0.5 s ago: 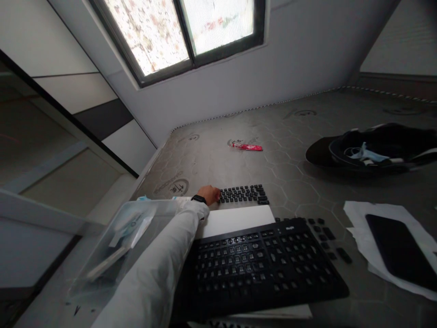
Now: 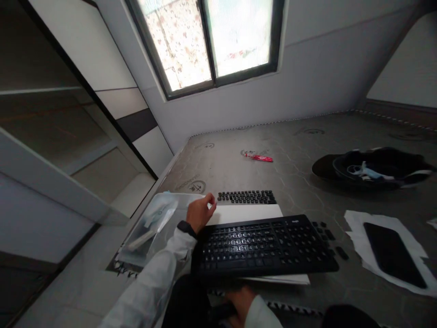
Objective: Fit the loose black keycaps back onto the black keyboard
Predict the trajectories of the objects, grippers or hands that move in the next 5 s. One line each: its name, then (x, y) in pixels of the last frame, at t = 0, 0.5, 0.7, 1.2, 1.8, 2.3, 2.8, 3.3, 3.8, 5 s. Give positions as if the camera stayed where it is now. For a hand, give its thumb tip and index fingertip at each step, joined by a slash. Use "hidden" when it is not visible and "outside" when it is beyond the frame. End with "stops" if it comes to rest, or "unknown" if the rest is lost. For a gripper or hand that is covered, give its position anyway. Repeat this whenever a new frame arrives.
black keycap prying tool: (221, 312) (230, 272) (236, 249) (223, 235) (217, 230) (207, 229) (207, 238) (206, 248) (210, 244) (218, 247)
left hand: (215, 204)/(213, 203) (196, 275)/(196, 257) (200, 275)/(200, 254) (205, 275)/(204, 254) (205, 275)/(201, 253) (205, 275)/(200, 254) (204, 276)/(200, 254) (201, 271)/(202, 252) stops

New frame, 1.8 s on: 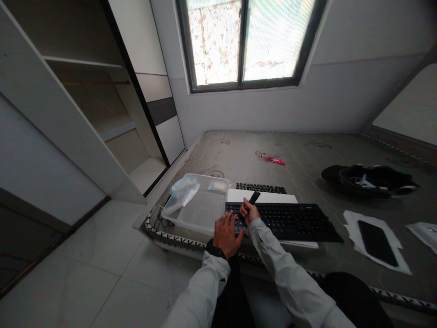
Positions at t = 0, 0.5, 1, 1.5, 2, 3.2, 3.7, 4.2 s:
black keycap prying tool: (253, 200) (245, 198) (244, 205) (243, 212) (247, 208) (248, 215) (246, 217) (248, 219)
left hand: (242, 230)/(238, 215) (241, 230)/(238, 216) (241, 231)/(237, 216) (237, 228)/(238, 215) (238, 227)/(239, 216) (239, 228)/(239, 216) (238, 228)/(239, 218) (241, 231)/(243, 225)
right hand: (245, 196)/(247, 208) (237, 199)/(242, 209) unknown

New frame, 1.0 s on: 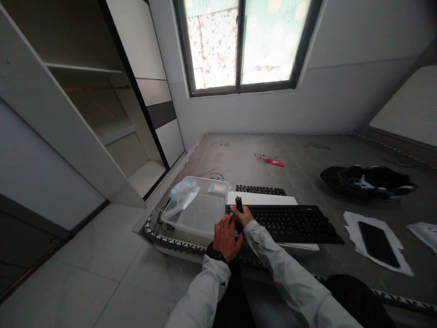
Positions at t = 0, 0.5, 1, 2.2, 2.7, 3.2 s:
black keycap prying tool: (244, 207) (243, 214) (248, 211) (249, 217) (246, 219) (248, 222)
left hand: (241, 233)/(238, 218) (237, 231)/(238, 218) (238, 230)/(239, 218) (240, 231)/(240, 218) (238, 230)/(240, 221) (242, 234)/(243, 228)

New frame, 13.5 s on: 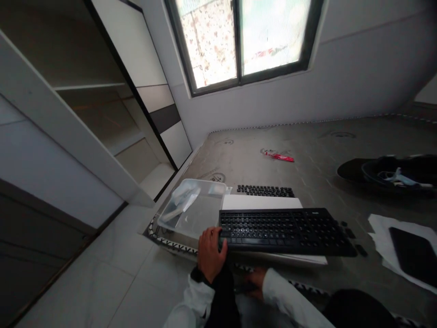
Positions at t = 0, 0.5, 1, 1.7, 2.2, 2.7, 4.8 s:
black keycap prying tool: (244, 288) (251, 253) (243, 212) (237, 211) (232, 215) (234, 226) (279, 231)
left hand: (223, 239)/(223, 230) (229, 245)/(227, 229) (233, 250)/(226, 231) (231, 249)/(226, 231) (228, 247)/(225, 231) (225, 240)/(226, 231) (227, 238)/(227, 232)
right hand: (250, 296)/(247, 291) (240, 250)/(240, 262) (235, 207)/(237, 221) (226, 209)/(232, 221) (221, 213)/(227, 225) (221, 221)/(228, 233) (259, 227)/(262, 232)

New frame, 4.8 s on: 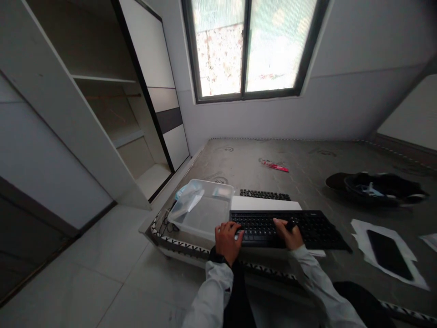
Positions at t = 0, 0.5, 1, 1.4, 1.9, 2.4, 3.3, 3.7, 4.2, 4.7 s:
black keycap prying tool: (291, 224) (320, 228) (371, 243) (367, 237) (365, 235) (362, 235) (364, 231) stops
black keyboard: (285, 229) (282, 226) (285, 228) (282, 228) (277, 236) (278, 234) (283, 233) stops
small black keycap: (238, 231) (238, 229) (237, 223) (236, 220) (229, 215) (252, 183) hidden hidden hidden hidden
left hand: (242, 232)/(242, 226) (242, 226)/(242, 223) (236, 220)/(238, 218) (240, 221)/(237, 219) (232, 216)/(226, 208) (256, 185)/(255, 182) (249, 192)/(246, 190) unknown
right hand: (274, 221)/(274, 227) (303, 218)/(302, 229) (350, 230)/(349, 237) (348, 228)/(346, 235) (343, 227)/(341, 233) (341, 226)/(338, 232) (343, 223)/(341, 230) stops

